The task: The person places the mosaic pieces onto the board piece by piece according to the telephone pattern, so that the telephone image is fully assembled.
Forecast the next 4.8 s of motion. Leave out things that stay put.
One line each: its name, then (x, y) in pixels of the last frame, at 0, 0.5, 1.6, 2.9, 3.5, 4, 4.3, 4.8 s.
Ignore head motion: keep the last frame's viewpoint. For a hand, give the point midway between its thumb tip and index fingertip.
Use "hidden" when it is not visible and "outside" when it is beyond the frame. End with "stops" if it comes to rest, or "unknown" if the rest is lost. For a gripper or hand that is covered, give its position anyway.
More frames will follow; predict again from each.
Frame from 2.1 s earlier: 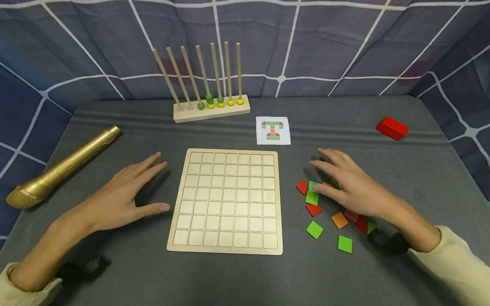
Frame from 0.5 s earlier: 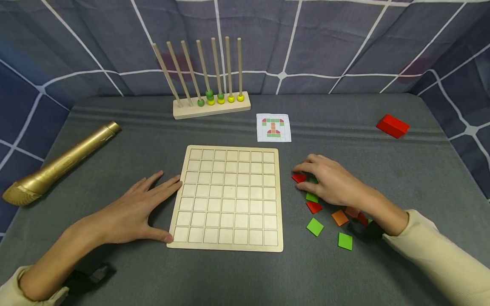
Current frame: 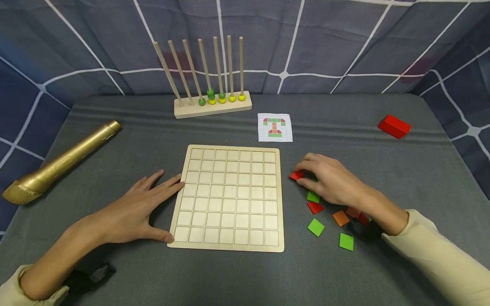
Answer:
red quarter-circle tile: (296, 175) (266, 169) (206, 164) stops
right hand: (295, 178) (266, 170) (203, 159) (243, 159) (307, 186) (310, 200) stops

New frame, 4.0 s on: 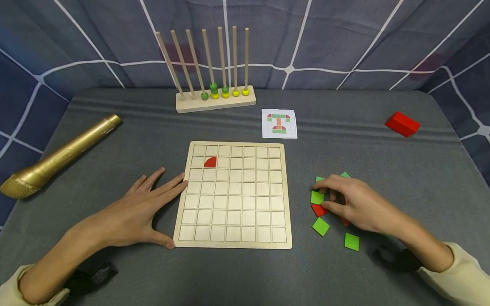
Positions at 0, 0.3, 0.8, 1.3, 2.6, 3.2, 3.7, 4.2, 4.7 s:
lime green square tile: (317, 197) (317, 197) (317, 197) (312, 193) (207, 169) (209, 173) stops
right hand: (316, 199) (313, 197) (315, 199) (310, 192) (204, 168) (207, 173) (210, 174) (260, 177) (312, 182)

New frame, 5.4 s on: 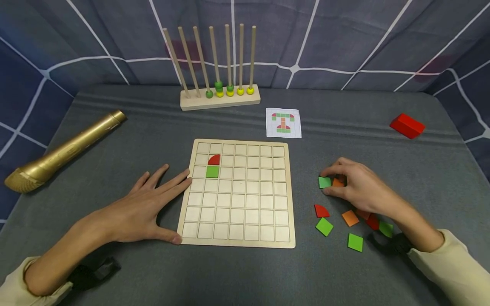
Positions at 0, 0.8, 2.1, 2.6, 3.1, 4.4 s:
mint green square tile: (325, 182) (309, 172) (227, 159) stops
right hand: (322, 186) (306, 175) (221, 157) (222, 156) (221, 161) (347, 176)

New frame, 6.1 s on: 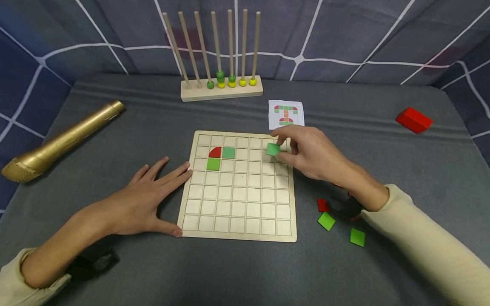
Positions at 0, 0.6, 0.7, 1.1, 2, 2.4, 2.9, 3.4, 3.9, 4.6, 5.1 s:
mint green square tile: (273, 150) (243, 151) stops
mint green square tile: (367, 187) (367, 187) (367, 187) (367, 187) (367, 187) (367, 187) (367, 185) (365, 179) (359, 174) (300, 156) (259, 154)
right hand: (274, 147) (239, 148) (239, 149) (239, 150) (318, 160) (362, 174) (369, 188) (367, 182) (362, 178) (300, 159) (257, 154)

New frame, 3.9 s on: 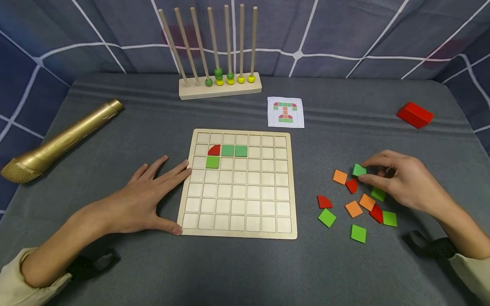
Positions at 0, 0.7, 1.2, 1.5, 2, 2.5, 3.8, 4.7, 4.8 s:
mint green square tile: (359, 171) (300, 153) (258, 152) stops
right hand: (363, 175) (299, 156) (256, 152) (252, 152) (253, 152) (259, 153) (350, 183) (341, 179) (341, 178)

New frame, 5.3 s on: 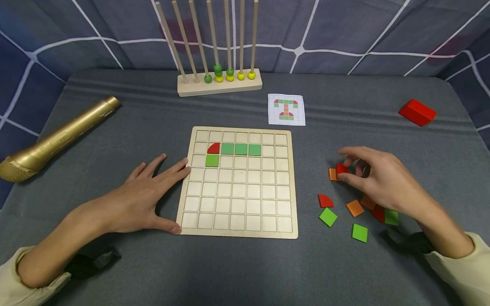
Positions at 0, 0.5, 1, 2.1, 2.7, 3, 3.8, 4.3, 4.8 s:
red quarter-circle tile: (341, 170) (280, 152) (268, 147) stops
lime green square tile: (328, 217) (328, 217) (328, 217) (328, 217) (328, 217) (328, 217) (328, 217) (328, 216) (320, 207)
right hand: (338, 167) (277, 150) (263, 143) (313, 165) (344, 176) (344, 178) (325, 218) (326, 221) (320, 211)

